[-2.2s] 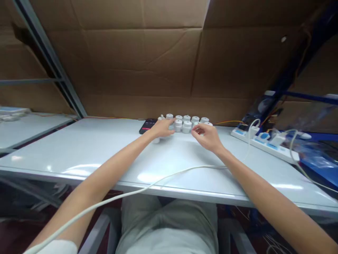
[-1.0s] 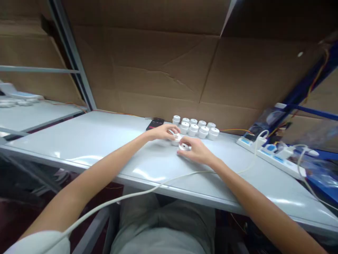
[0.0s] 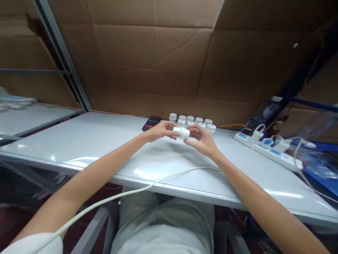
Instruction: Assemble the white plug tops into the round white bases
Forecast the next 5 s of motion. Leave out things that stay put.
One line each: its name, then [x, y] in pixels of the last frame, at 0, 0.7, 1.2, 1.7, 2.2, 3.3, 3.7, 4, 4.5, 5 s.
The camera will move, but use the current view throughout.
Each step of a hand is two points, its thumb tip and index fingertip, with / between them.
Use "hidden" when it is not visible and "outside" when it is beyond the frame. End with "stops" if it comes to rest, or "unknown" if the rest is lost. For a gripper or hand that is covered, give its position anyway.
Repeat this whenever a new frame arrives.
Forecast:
round white base: [185, 133] [187, 131] [186, 133] [180, 134] hidden [172, 123] stops
white plug top: [177, 132] [179, 128] [178, 132] [177, 139] hidden hidden hidden hidden hidden hidden
left hand: [182, 137]/[180, 132] [185, 129]/[182, 126] [184, 129]/[180, 130] [178, 145]/[184, 131] unknown
right hand: [184, 141]/[186, 131] [185, 130]/[188, 129] [183, 133]/[186, 131] [179, 139]/[184, 133] [180, 141]/[181, 140] [178, 146]/[177, 140] [177, 146]/[175, 135] [176, 146]/[174, 135] [176, 149]/[175, 132] [175, 148]/[174, 135]

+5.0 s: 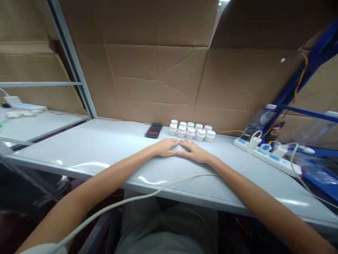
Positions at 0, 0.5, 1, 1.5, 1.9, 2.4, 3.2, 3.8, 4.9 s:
round white base: [173, 129] [173, 129] [173, 129] [187, 145] [193, 142] [186, 140] [182, 149] hidden [186, 148]
white plug top: hidden hidden hidden hidden hidden [177, 131] [167, 126] stops
round white base: [174, 122] [174, 122] [174, 122] [174, 122] [174, 122] [174, 122] [174, 122] [180, 140] [190, 138]
left hand: [181, 154]/[182, 141] [181, 153]/[183, 148] [172, 134]/[174, 125] [190, 154]/[193, 138] [194, 147]/[193, 140] [178, 126]/[174, 129] [169, 128]/[168, 121] [180, 147]/[180, 137] [187, 133]/[183, 136]
right hand: [177, 154]/[176, 140] [176, 153]/[174, 145] [177, 154]/[176, 144] [184, 138]/[184, 141] [187, 135]/[191, 145] [187, 146]/[181, 142] [181, 155]/[176, 146] [183, 143]/[180, 135] [189, 133]/[189, 138]

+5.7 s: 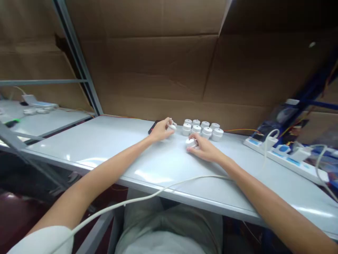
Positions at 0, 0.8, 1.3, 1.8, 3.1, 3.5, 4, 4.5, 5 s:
round white base: [186, 129] [186, 129] [189, 127] [186, 129] [195, 129] [189, 142] [193, 144] [191, 143] [193, 145]
white plug top: hidden hidden hidden hidden [184, 129] [179, 131] [180, 127] [180, 125] [180, 122]
round white base: [188, 122] [188, 122] [188, 122] [188, 122] [188, 122] [188, 122] [188, 122] [190, 122] [196, 136]
left hand: [173, 131]/[172, 126] [169, 129]/[169, 126] [190, 133]/[186, 126] [185, 130]/[185, 127] [185, 119]/[184, 130] [182, 135]/[180, 128] [178, 128]/[177, 123] [189, 127]/[187, 118] [192, 143]/[192, 132]
right hand: [188, 148]/[188, 140] [187, 146]/[190, 139] [185, 145]/[193, 141] [190, 143]/[196, 140] [192, 133]/[192, 128] [189, 146]/[183, 138] [192, 148]/[189, 140] [185, 148]/[188, 140] [190, 133]/[193, 133]

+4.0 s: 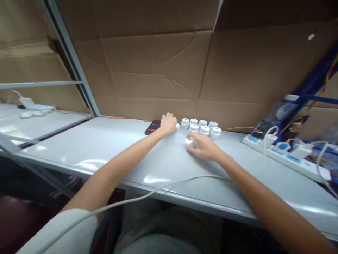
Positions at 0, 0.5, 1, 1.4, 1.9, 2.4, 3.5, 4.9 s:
round white base: [185, 123] [188, 122] [192, 135] [192, 130] [189, 152] [191, 145] hidden hidden
white plug top: hidden hidden hidden [184, 129] [174, 125] [173, 127] stops
round white base: [194, 128] [194, 128] [194, 128] [194, 128] [194, 128] [194, 128] [206, 134] [192, 144]
left hand: [175, 127]/[174, 123] [186, 126]/[185, 117] [188, 142]/[188, 132] [189, 122]/[182, 128] [177, 130]/[177, 123] [172, 129]/[171, 128] [202, 141]/[205, 131] [186, 128]/[185, 121]
right hand: [189, 148]/[186, 140] [182, 148]/[185, 140] [185, 132]/[189, 133] [188, 126]/[188, 132] [179, 156]/[176, 153] [189, 146]/[185, 142] unknown

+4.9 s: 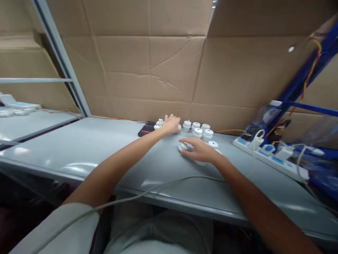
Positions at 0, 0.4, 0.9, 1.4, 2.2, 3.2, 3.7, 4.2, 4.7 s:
round white base: [187, 125] [188, 124] [198, 131] [177, 146] hidden hidden hidden hidden hidden
round white base: [198, 133] [198, 133] [198, 133] [198, 133] hidden [193, 128] hidden hidden hidden
white plug top: hidden hidden hidden hidden hidden [185, 113] [186, 124] hidden hidden
round white base: [196, 126] [196, 126] [196, 126] [196, 126] [196, 126] [196, 126] [196, 126] [203, 124] [207, 114]
left hand: [179, 131]/[179, 124] [188, 130]/[184, 122] [202, 138]/[199, 127] [177, 125]/[174, 120] [186, 136]/[188, 128] [189, 108]/[185, 109] [186, 128]/[186, 124] [205, 124]/[203, 123] [208, 102]/[204, 114]
right hand: [183, 152]/[178, 143] [187, 140]/[186, 137] [196, 120]/[197, 132] [180, 148]/[174, 141] [195, 136]/[191, 129] [192, 133]/[187, 125] [195, 140]/[188, 134] [206, 119]/[206, 124] [207, 119]/[209, 117]

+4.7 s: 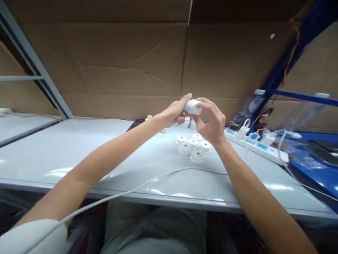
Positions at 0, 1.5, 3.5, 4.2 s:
round white base: hidden hidden [210, 107] [211, 135]
white plug top: [187, 108] hidden [177, 120] [177, 120]
white plug top: hidden hidden [184, 104] [197, 124]
left hand: [194, 94]/[192, 107] [196, 122]/[193, 117] [187, 97]/[185, 104] [195, 128]/[196, 124]
right hand: [193, 112]/[195, 110] [193, 111]/[195, 123] [207, 111]/[204, 107] [201, 135]/[200, 137]

